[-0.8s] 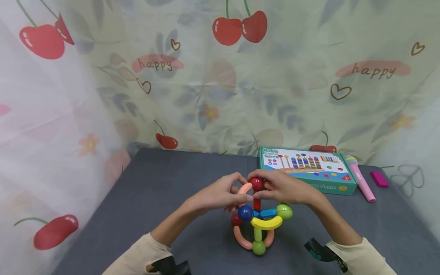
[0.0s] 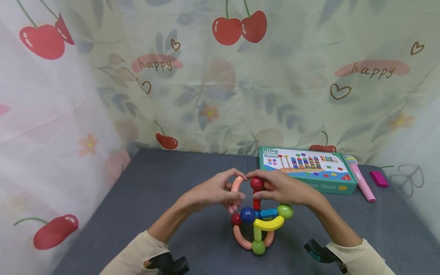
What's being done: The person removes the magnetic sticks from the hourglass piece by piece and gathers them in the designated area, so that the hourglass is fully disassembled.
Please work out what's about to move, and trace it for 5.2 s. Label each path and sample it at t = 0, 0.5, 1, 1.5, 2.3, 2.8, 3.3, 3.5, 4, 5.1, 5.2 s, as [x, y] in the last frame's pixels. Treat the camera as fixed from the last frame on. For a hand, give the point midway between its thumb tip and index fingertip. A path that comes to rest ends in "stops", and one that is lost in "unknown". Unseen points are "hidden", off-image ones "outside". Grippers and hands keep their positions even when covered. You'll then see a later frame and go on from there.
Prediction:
pink curved magnetic stick: [236, 186] [214, 178] [179, 177] [132, 176] [131, 177] stops
red magnetic ball: [257, 183] [256, 183] [256, 183] [256, 182] [255, 183] [253, 180] [255, 178] [252, 179] [250, 181] [218, 162] [206, 160]
pink curved magnetic stick: [277, 195] [277, 195] [277, 195] [277, 195] [277, 195] [277, 195] [274, 183] [267, 178] [263, 177] [260, 179] [259, 179]
left hand: [245, 187] [218, 179] [181, 178] [138, 173] [144, 168] [246, 173] [260, 180] [257, 181] [254, 180] [222, 164] [211, 162]
right hand: [248, 186] [253, 179] [250, 185] [249, 185] [249, 179] [249, 176] [260, 177] [257, 182] [254, 193] [257, 192] [258, 192]

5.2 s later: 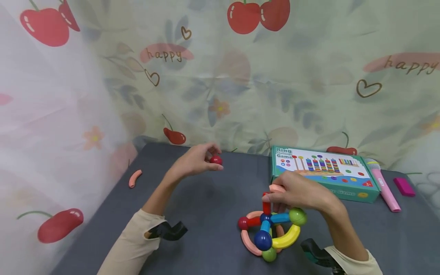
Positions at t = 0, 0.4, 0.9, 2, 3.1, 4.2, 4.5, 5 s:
red magnetic ball: [216, 160] [170, 146] [166, 143] stops
pink curved magnetic stick: [278, 189] [278, 189] [278, 191] [280, 191] [283, 193] [292, 194] [292, 192] [286, 188]
green magnetic ball: [298, 216] [298, 216] [299, 220] [300, 220] [301, 219] [304, 212] [303, 210] [295, 207]
yellow curved magnetic stick: [288, 239] [288, 239] [288, 239] [288, 239] [288, 239] [299, 226] [302, 231] [303, 237]
dark blue magnetic ball: [263, 241] [263, 241] [263, 241] [263, 241] [263, 241] [263, 241] [312, 247] [313, 261]
light blue straight magnetic stick: [265, 227] [265, 227] [265, 227] [265, 227] [265, 227] [265, 227] [287, 233] [286, 237]
left hand: [221, 161] [177, 147] [170, 142] [168, 142] [270, 184] [278, 189] [278, 188] [276, 183]
right hand: [272, 198] [273, 199] [273, 200] [274, 200] [271, 203] [293, 208] [290, 209] [285, 203]

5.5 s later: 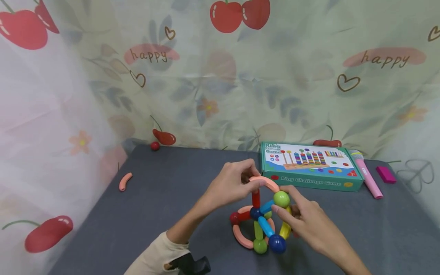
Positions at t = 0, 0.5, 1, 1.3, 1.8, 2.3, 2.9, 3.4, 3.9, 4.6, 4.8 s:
pink curved magnetic stick: [267, 182] [241, 173] [170, 169] [139, 172] [133, 176] [134, 176] [131, 179] stops
green magnetic ball: [281, 199] [279, 198] [279, 198] [278, 198] [278, 197] [277, 197] [275, 195] [274, 194] [271, 190] [265, 187] [264, 189]
yellow curved magnetic stick: [285, 228] [283, 227] [283, 227] [283, 228] [282, 227] [283, 227] [281, 225] [277, 226] [275, 221] stops
dark blue magnetic ball: [277, 244] [271, 242] [271, 242] [271, 242] [271, 242] [271, 241] [269, 239] [262, 236] [260, 232] stops
light blue straight magnetic stick: [266, 227] [258, 226] [255, 225] [254, 224] [252, 222] [253, 221] [255, 222] [253, 220] [252, 216] [247, 214] [246, 213]
left hand: [260, 181] [235, 173] [170, 172] [139, 174] [134, 174] [134, 176] [242, 184] [280, 198] [274, 192] [271, 189] [270, 189]

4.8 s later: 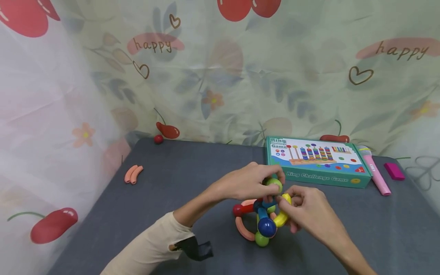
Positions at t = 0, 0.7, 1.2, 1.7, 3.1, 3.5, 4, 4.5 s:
green magnetic ball: [274, 186] [211, 170] [174, 146] [168, 139] [167, 142] stops
yellow curved magnetic stick: [283, 215] [280, 218] [282, 219] [281, 215] [279, 215] [279, 214] [276, 204] [272, 195]
left hand: [278, 185] [216, 171] [177, 146] [171, 139] [252, 183] [274, 200] [269, 199] [265, 189]
right hand: [275, 199] [272, 201] [272, 202] [271, 201] [269, 194] [272, 196] [268, 218] [266, 219]

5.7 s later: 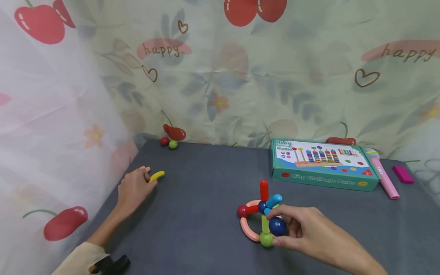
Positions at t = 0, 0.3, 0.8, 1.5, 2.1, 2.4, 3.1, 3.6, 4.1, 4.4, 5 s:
dark blue magnetic ball: [277, 226] [277, 226] [269, 221] [257, 207] [251, 200] [247, 197] [186, 144] [183, 143] stops
light blue straight magnetic stick: [268, 212] [268, 211] [267, 209] [265, 206] [260, 206] stops
left hand: [154, 180] [147, 180] [185, 179] [259, 206] [253, 196] [249, 194] [190, 144] [187, 143] [190, 141] [223, 162] [262, 208]
right hand: [266, 229] [266, 228] [265, 221] [266, 215] [259, 208] [258, 209] [259, 208] [258, 208] [258, 207] [277, 214] [263, 208]

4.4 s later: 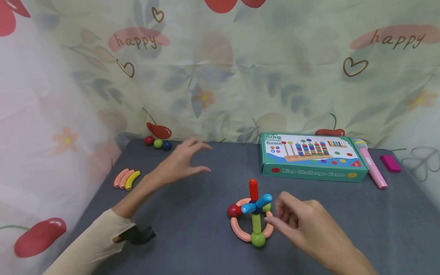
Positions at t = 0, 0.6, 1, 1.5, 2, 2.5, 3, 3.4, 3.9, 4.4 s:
light blue straight magnetic stick: [249, 208] [247, 208] [246, 208] [243, 208] [197, 198] [114, 203] [107, 204] [104, 205] [103, 207] [101, 210]
left hand: [211, 161] [251, 210] [251, 209] [247, 209] [200, 200] [119, 204] [111, 209] [109, 209] [156, 194] [245, 191]
right hand: [267, 216] [253, 208] [254, 210] stops

